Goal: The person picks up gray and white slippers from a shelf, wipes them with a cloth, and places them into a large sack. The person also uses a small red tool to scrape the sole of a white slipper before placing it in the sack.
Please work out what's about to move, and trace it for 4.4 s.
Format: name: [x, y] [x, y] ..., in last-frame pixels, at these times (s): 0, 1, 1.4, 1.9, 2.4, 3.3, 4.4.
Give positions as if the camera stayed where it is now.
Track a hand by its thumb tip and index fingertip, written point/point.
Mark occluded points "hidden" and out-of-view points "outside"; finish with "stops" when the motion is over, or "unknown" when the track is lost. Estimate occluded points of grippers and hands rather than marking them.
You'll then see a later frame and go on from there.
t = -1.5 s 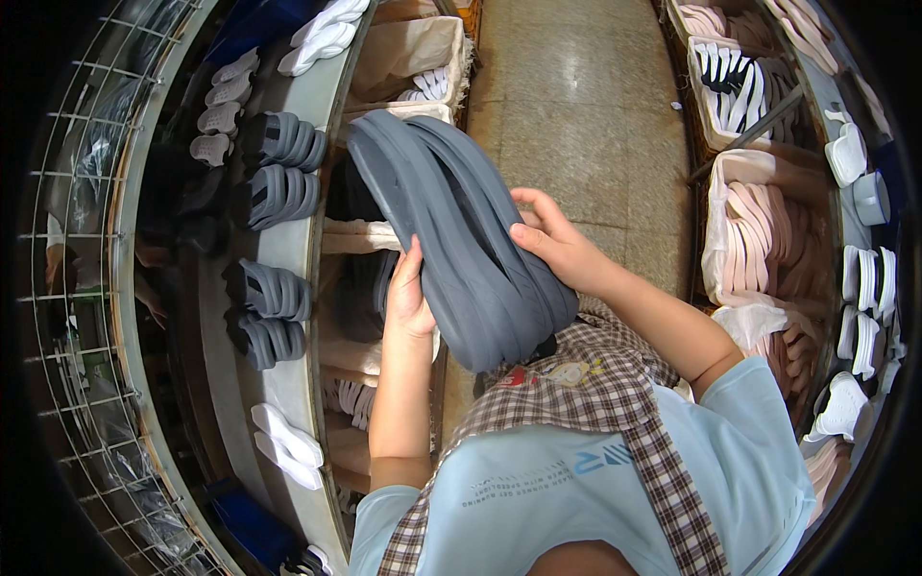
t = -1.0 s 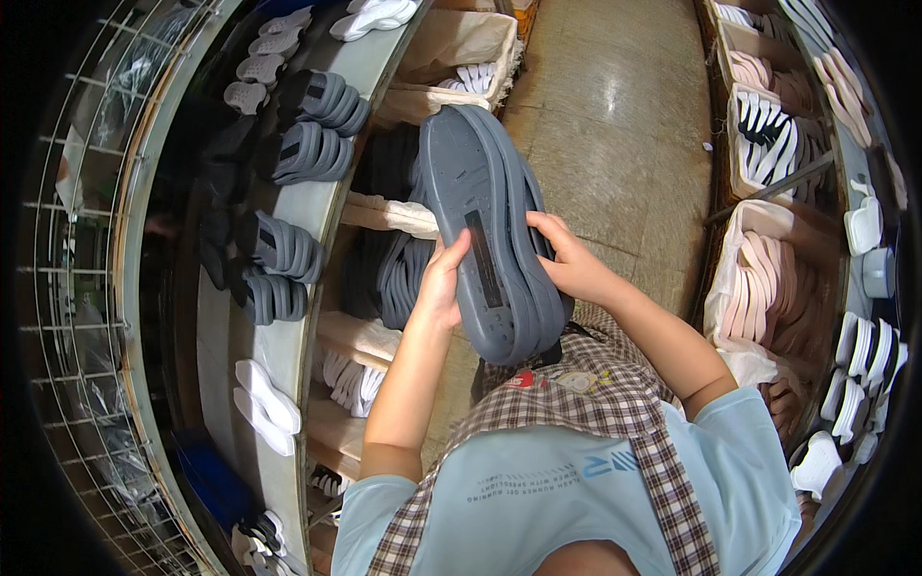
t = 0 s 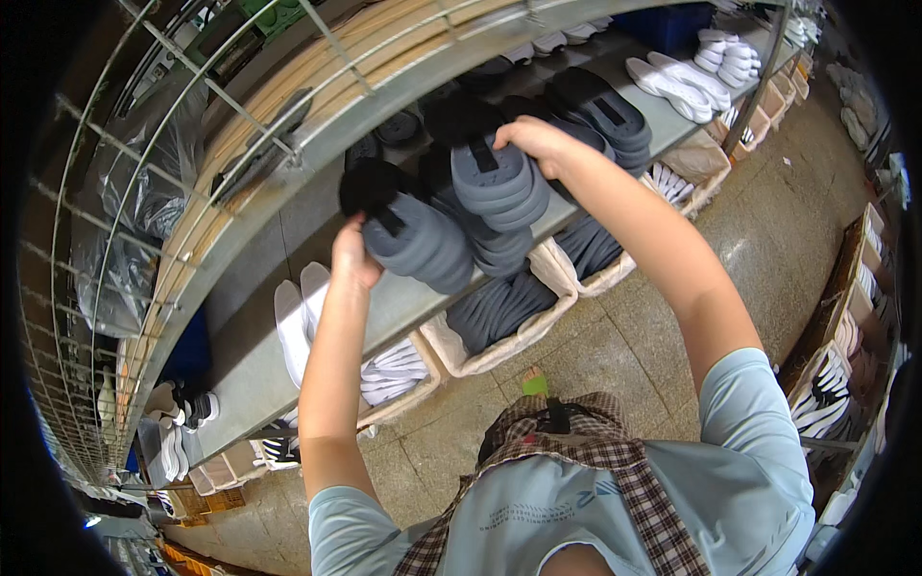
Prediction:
stack of gray slipper soles: [403, 228] [425, 281] [429, 302] [441, 371] [406, 529] outside [223, 557]
stack of gray slipper soles: [490, 166] [496, 245] [504, 268] [554, 317] [590, 401] [236, 539] outside
left hand: [363, 210]/[386, 207] [370, 212]/[390, 213] [408, 230]/[415, 209] [390, 296]/[398, 276] [376, 566]/[376, 557] outside outside/[234, 574]
right hand: [497, 144]/[492, 141] [439, 139]/[461, 131] [455, 199]/[459, 194] [515, 244]/[505, 238] [596, 342]/[588, 341] [247, 524]/[256, 529] [194, 566]/[201, 572]

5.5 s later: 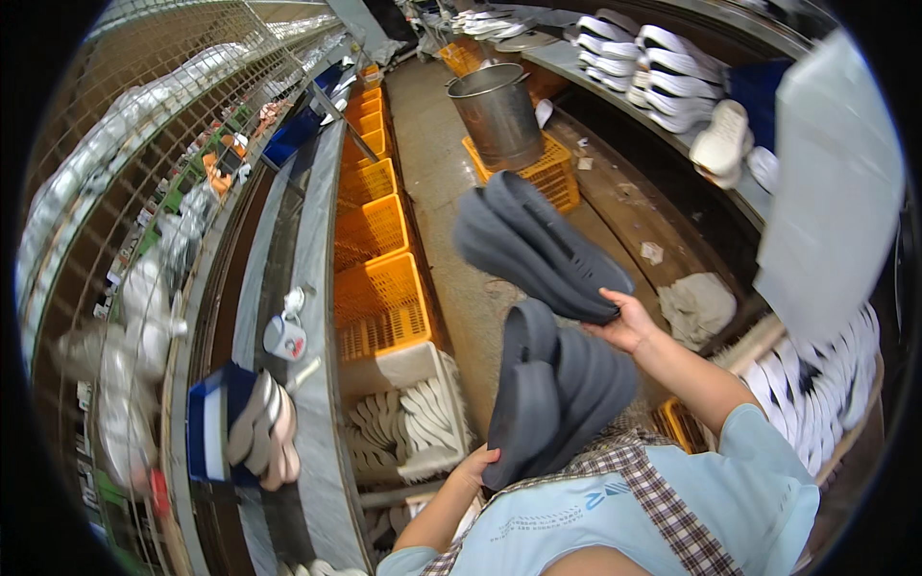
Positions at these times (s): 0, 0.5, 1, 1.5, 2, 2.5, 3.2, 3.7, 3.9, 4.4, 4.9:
stack of gray slipper soles: [555, 392] [381, 246] [374, 172] [389, 146] [401, 126] [429, 88] [462, 66] [502, 99] [501, 103] [501, 109] [489, 101]
stack of gray slipper soles: [536, 248] [508, 101] [488, 79] [492, 102] [487, 107] [474, 63] [518, 72] [565, 151] [571, 197] [556, 252] [543, 247]
left hand: [499, 454]/[524, 440] [387, 284]/[402, 282] [375, 192]/[387, 197] [385, 157]/[394, 164] [385, 137]/[393, 144] [405, 104]/[417, 107] [437, 76]/[442, 76] [482, 97]/[485, 87] [482, 103]/[490, 91] [489, 110]/[502, 102] [475, 98]/[488, 91]
right hand: [603, 289]/[585, 291] [538, 119]/[537, 126] [503, 69]/[512, 64] [502, 94]/[501, 91] [496, 98]/[495, 97] [485, 61]/[478, 55] [524, 74]/[539, 78] [548, 163]/[554, 178] [548, 211]/[551, 225] [524, 265]/[526, 275] [514, 259]/[516, 271]

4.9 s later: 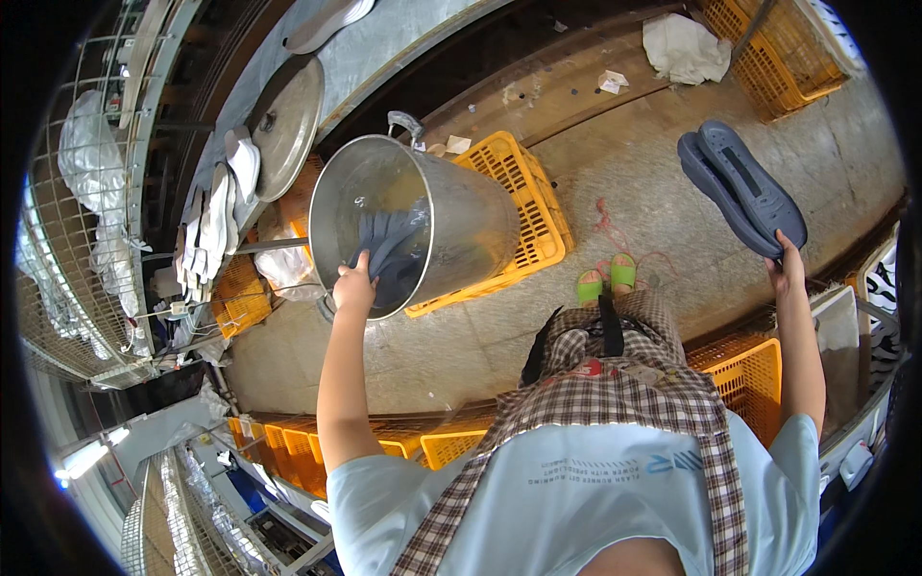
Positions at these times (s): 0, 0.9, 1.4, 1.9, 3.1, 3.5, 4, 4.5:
stack of gray slipper soles: [389, 252] [306, 270] [389, 150] hidden hidden hidden hidden hidden
stack of gray slipper soles: [742, 187] [754, 171] [805, 175] [873, 207] hidden hidden hidden hidden
left hand: [375, 281]/[363, 251] [285, 324]/[258, 310] [397, 262]/[413, 243] [826, 51]/[833, 62] unknown
right hand: [777, 228]/[776, 230] [791, 225]/[784, 237] [837, 223]/[829, 224] [888, 248]/[883, 245] unknown

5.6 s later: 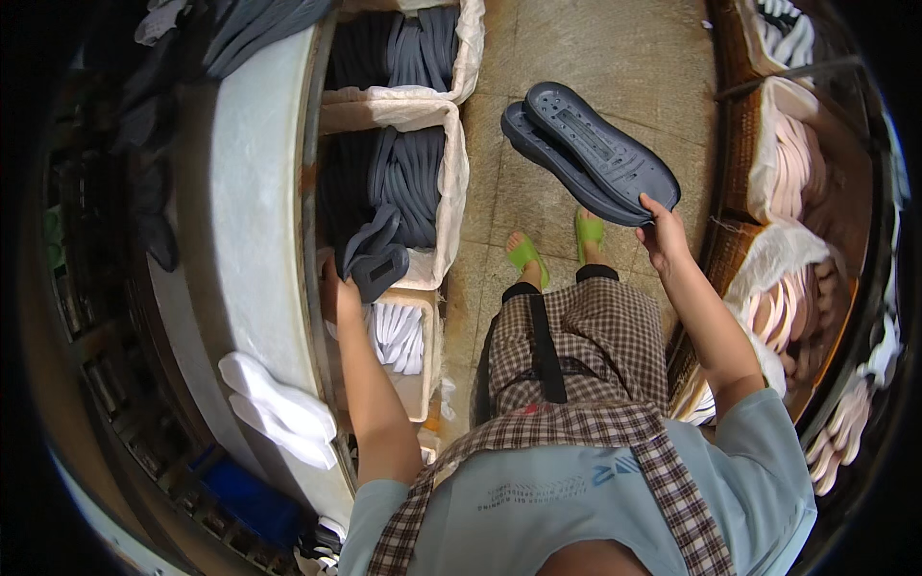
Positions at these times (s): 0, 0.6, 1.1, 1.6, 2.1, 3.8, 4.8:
stack of gray slipper soles: [373, 255] [388, 183] [421, 164] [430, 175] [429, 169] hidden hidden
stack of gray slipper soles: [591, 153] [511, 139] [379, 164] [393, 178] [399, 157] hidden hidden
gray slipper sole: [156, 223] hidden hidden hidden hidden [137, 226] [236, 90]
gray slipper sole: hidden hidden hidden hidden hidden [156, 229] [355, 48]
left hand: [348, 273]/[333, 257] [430, 166]/[425, 162] [441, 187]/[422, 175] [447, 205]/[430, 180] [421, 187]/[398, 180] [149, 242]/[157, 237] [343, 224]/[300, 120]
right hand: [644, 194]/[645, 198] [568, 111]/[576, 114] [351, 210]/[344, 206] [382, 244]/[370, 228] [390, 203]/[392, 200] [506, 213]/[504, 208] [412, 106]/[357, 10]

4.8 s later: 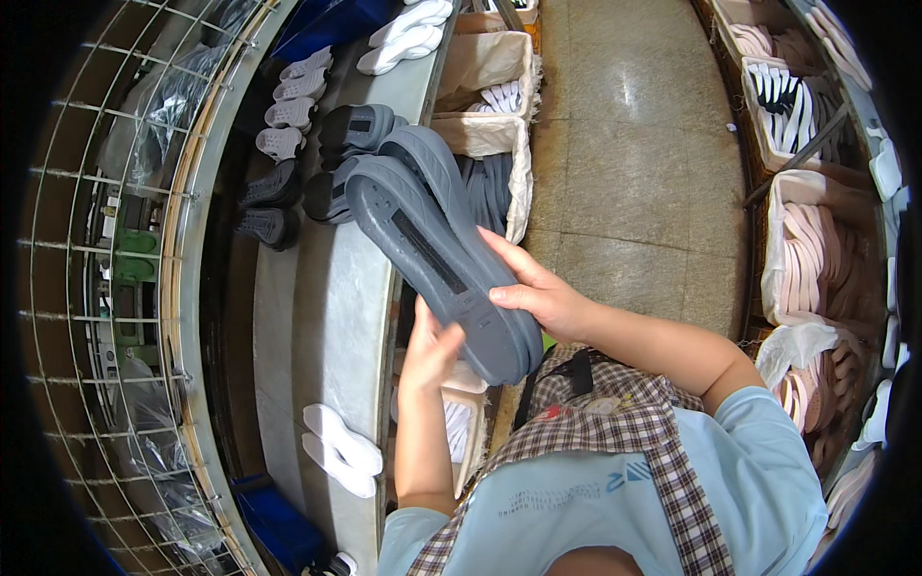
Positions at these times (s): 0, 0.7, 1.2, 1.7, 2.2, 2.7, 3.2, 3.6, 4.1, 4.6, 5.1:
gray slipper sole: [429, 266] [476, 253] [490, 253] [479, 247] [425, 305] [331, 358] [342, 332] stops
gray slipper sole: [464, 230] [512, 235] [522, 204] [513, 233] [451, 279] [353, 292] [331, 273] [348, 261] stops
bunch of three gray slipper soles: [267, 228] [267, 228] [267, 228] [267, 228] [267, 228] [267, 228] [267, 228] [271, 225] [266, 241] [410, 95] [471, 75]
left hand: [464, 323]/[441, 272] [472, 250]/[482, 214] [507, 259]/[478, 219] [502, 251]/[471, 217] [449, 296]/[468, 280] [342, 377]/[339, 384] [301, 325]/[284, 329] [270, 229]/[269, 251] [279, 278]/[284, 266] [453, 171]/[439, 164] [452, 97]/[457, 94]
right hand: [493, 292]/[473, 237] [549, 306]/[529, 229] [556, 293]/[539, 238] [563, 258]/[538, 249] [501, 352]/[470, 272] [374, 275]/[369, 269] [380, 293]/[375, 288] [499, 270]/[493, 266] [482, 242]/[475, 238] [468, 83]/[443, 80] [536, 62]/[499, 53]

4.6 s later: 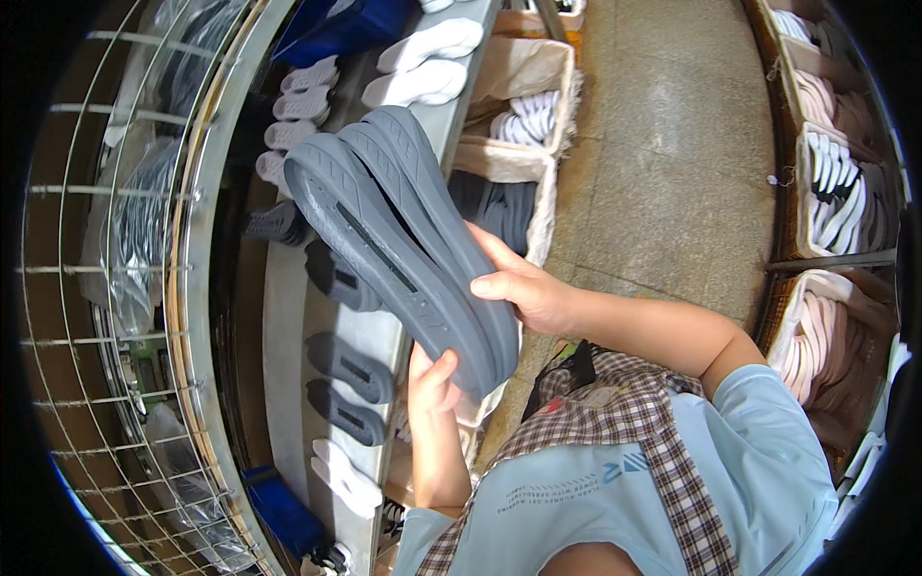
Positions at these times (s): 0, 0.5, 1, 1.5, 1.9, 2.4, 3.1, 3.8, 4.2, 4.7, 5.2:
bunch of three gray slipper soles: [406, 248] [496, 215] [458, 207] [467, 185] [516, 191] [459, 248] [321, 282] [313, 280] stops
bunch of three gray slipper soles: [277, 223] [277, 223] [277, 223] [277, 223] [277, 223] [277, 223] [277, 223] [274, 222] [268, 230] [270, 165] [523, 121]
left hand: [452, 354]/[441, 305] [460, 246]/[469, 216] [453, 238]/[459, 205] [456, 213]/[455, 191] [517, 196]/[534, 181] [466, 264]/[428, 233] [310, 280]/[328, 270] [272, 235]/[276, 249] [269, 245]/[277, 242] [244, 223]/[242, 217] [535, 233]/[527, 184]
right hand: [476, 284]/[450, 223] [572, 249]/[529, 191] [547, 255]/[511, 187] [566, 228]/[541, 168] [588, 195]/[565, 188] [523, 263]/[510, 242] [525, 283]/[520, 279] [508, 272]/[509, 270] [507, 276]/[509, 277] [486, 216]/[482, 209] [577, 183]/[553, 119]

